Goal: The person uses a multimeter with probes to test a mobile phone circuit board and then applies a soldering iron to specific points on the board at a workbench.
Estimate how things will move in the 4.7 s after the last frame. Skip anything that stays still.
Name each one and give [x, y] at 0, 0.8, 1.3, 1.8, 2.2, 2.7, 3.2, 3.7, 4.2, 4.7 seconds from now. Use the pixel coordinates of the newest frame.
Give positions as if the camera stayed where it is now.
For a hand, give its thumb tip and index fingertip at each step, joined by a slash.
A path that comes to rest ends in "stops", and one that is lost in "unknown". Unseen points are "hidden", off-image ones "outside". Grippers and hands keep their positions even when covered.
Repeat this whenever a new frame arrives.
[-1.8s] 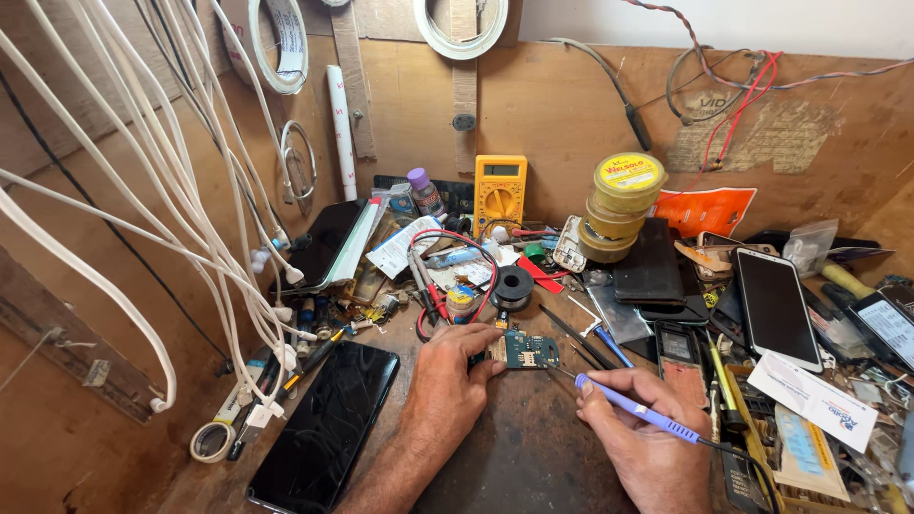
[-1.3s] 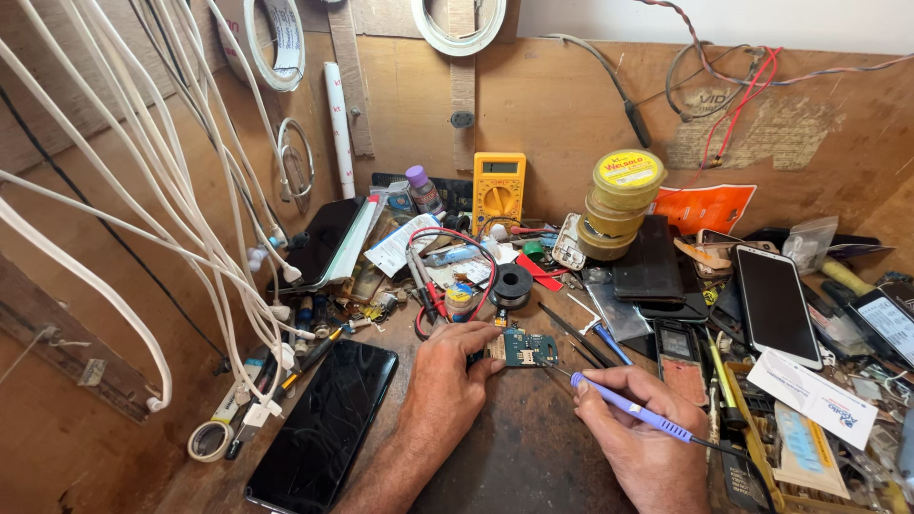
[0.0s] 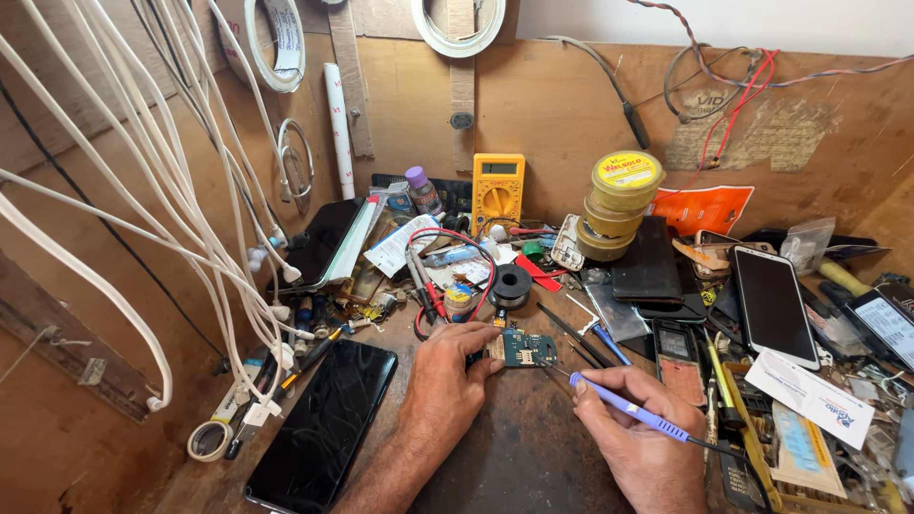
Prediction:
purple soldering iron: [626, 405] [624, 406] [626, 408] [630, 410] [630, 409] [630, 409] [628, 409] [625, 408] [645, 406] [663, 415]
green phone circuit board: [520, 350] [520, 349] [520, 349] [521, 350] [521, 350] [521, 351] [520, 350] [520, 350] [521, 351] [539, 392]
left hand: [499, 363]/[497, 330] [498, 363]/[496, 331] [498, 364]/[496, 330] [500, 364]/[497, 331] [499, 364]/[496, 331] [497, 364]/[495, 330] [498, 365]/[495, 331] [498, 364]/[495, 330] [498, 365]/[495, 330] [519, 377]/[533, 345]
right hand: [579, 389]/[584, 379] [580, 391]/[582, 380] [581, 392]/[583, 382] [582, 393]/[585, 383] [581, 392]/[584, 382] [581, 390]/[584, 381] [581, 392]/[583, 382] [581, 392]/[582, 380] [600, 384]/[602, 369] [618, 387]/[626, 371]

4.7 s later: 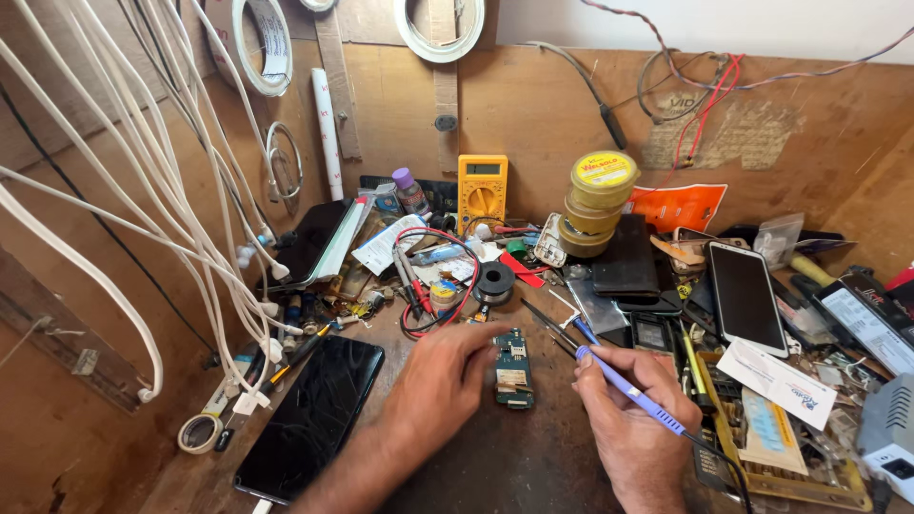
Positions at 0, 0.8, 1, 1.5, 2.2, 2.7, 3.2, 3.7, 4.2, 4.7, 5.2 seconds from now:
purple soldering iron: [627, 388] [622, 388] [614, 387] [598, 379] [579, 357] [577, 366] [572, 366] stops
green phone circuit board: [513, 370] [498, 347] [500, 335] [494, 324] [492, 310] [494, 316] stops
left hand: [495, 357]/[507, 327] [484, 375]/[470, 338] [490, 365]/[470, 330] [478, 351]/[468, 317] [471, 332]/[470, 299] [474, 339]/[471, 306] stops
right hand: [586, 364]/[593, 350] [582, 361]/[591, 347] [575, 362]/[584, 349] [557, 361]/[560, 350] [542, 343]/[544, 332] [538, 355]/[540, 340] [532, 356]/[534, 341] stops

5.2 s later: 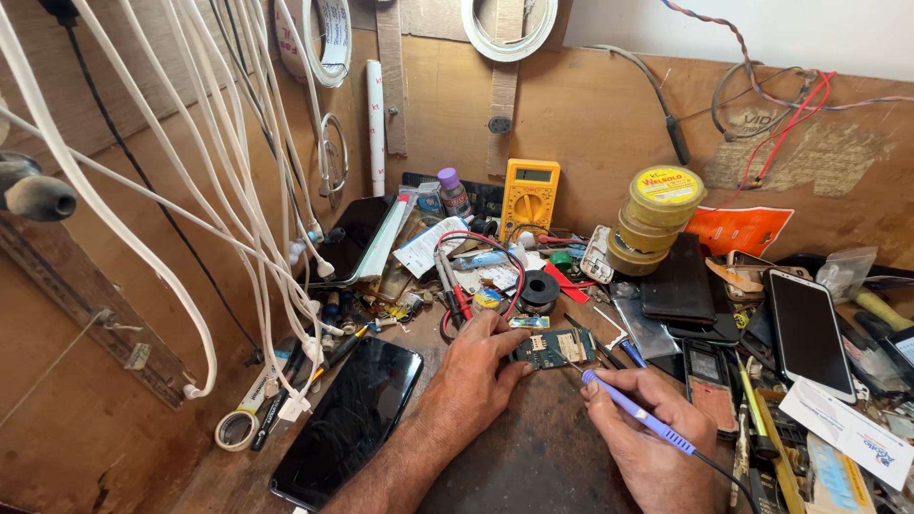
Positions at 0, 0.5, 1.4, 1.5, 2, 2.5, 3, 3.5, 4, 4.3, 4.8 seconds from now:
purple soldering iron: [634, 411] [634, 412] [634, 408] [633, 409] [633, 409] [632, 408] [654, 407] [689, 410] [694, 406] [726, 401] [687, 401]
green phone circuit board: [553, 348] [552, 349] [553, 349] [553, 350] [553, 350] [552, 350] [551, 352] [538, 415] [537, 425] stops
left hand: [529, 371]/[528, 334] [529, 371]/[526, 336] [528, 373]/[526, 335] [528, 371]/[527, 336] [528, 372]/[527, 334] [526, 373]/[526, 336] [527, 375]/[525, 339] [500, 408]/[496, 387] [435, 326]/[441, 311] [476, 338]/[477, 329] [434, 331]/[428, 327]
right hand: [590, 392]/[594, 377] [589, 391]/[593, 376] [590, 390]/[594, 374] [588, 390]/[593, 373] [587, 390]/[592, 376] [589, 389]/[591, 375] [615, 379]/[620, 364] [654, 372]/[666, 361] [658, 368]/[673, 353] [685, 362]/[699, 348] [642, 366]/[658, 348]

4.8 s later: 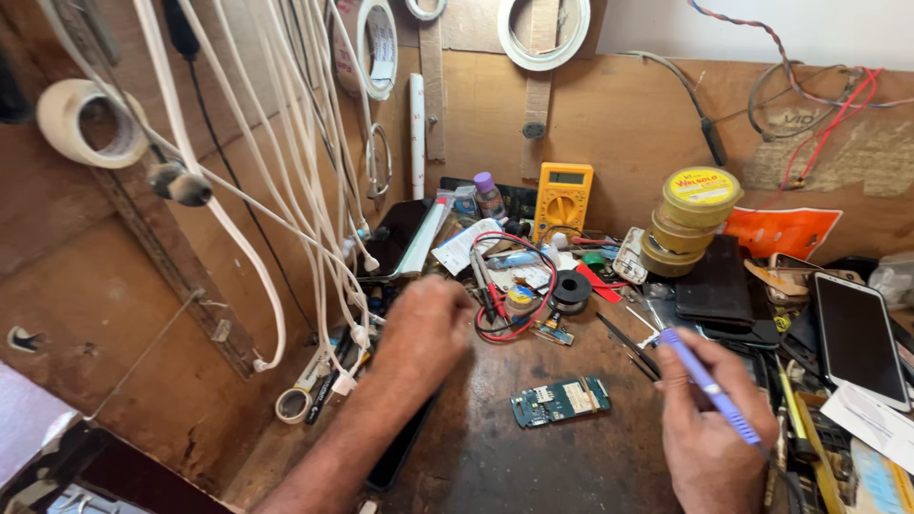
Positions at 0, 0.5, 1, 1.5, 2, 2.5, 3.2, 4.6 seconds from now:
purple soldering iron: [706, 381] [685, 379] [687, 379] [690, 380] [690, 380] [689, 381] [853, 416] [886, 446]
left hand: [467, 314]/[461, 310] [513, 347]/[515, 333] [476, 261]/[476, 264] [470, 258]/[472, 248] [423, 268]/[421, 263] [404, 273]/[406, 261] [585, 332]/[587, 328] [680, 367]/[677, 366]
right hand: [663, 348]/[679, 332] [646, 351]/[659, 329] [648, 350]/[662, 332] [651, 351]/[664, 333] [652, 353]/[664, 334] [650, 353]/[664, 333] [818, 375]/[815, 366] [883, 392]/[875, 383]

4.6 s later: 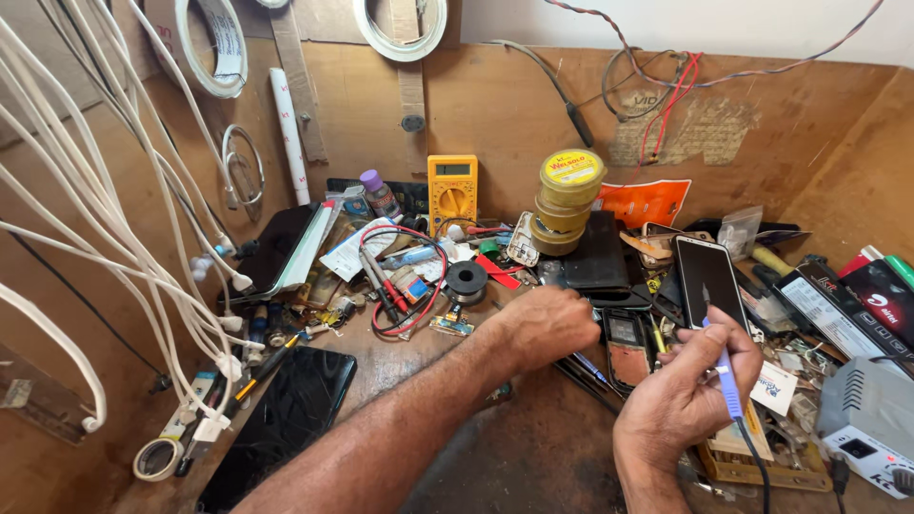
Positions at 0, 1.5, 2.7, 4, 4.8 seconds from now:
purple soldering iron: [724, 374] [718, 361] [598, 350] [610, 346] [599, 343]
black solder wire spool: [466, 281] [466, 281] [466, 281] [483, 258] [483, 270]
left hand: [569, 335]/[567, 335] [543, 302]/[563, 286] [458, 348]/[469, 316] [457, 246]/[483, 245] [462, 261]/[488, 274]
right hand: [717, 328]/[712, 321] [711, 321]/[705, 314] [572, 325]/[566, 320] [585, 312]/[582, 287] [556, 319]/[572, 297]

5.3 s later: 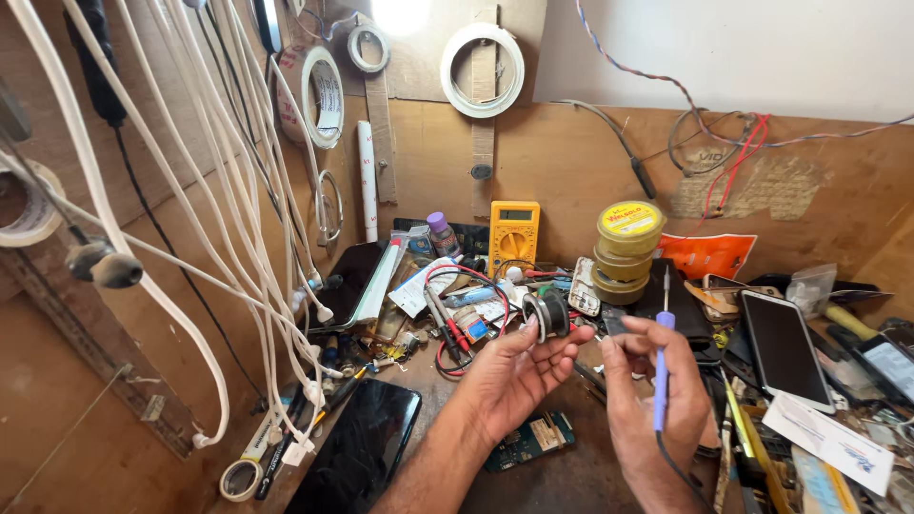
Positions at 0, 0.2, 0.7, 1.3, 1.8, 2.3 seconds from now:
purple soldering iron: [661, 371] [661, 370] [689, 379] [695, 385] [670, 386] [709, 385]
black solder wire spool: [547, 316] [553, 315] [591, 336] [594, 346] [608, 350] [650, 334]
left hand: [536, 317]/[564, 320] [544, 316]/[559, 313] [582, 356]/[582, 310] [572, 362]/[586, 319] [586, 364]/[596, 318] [596, 349]/[597, 342]
right hand: [606, 349]/[629, 325] [607, 347]/[633, 324] [622, 357]/[655, 329] [634, 359]/[657, 343] [604, 372]/[632, 333] [668, 349]/[667, 328]

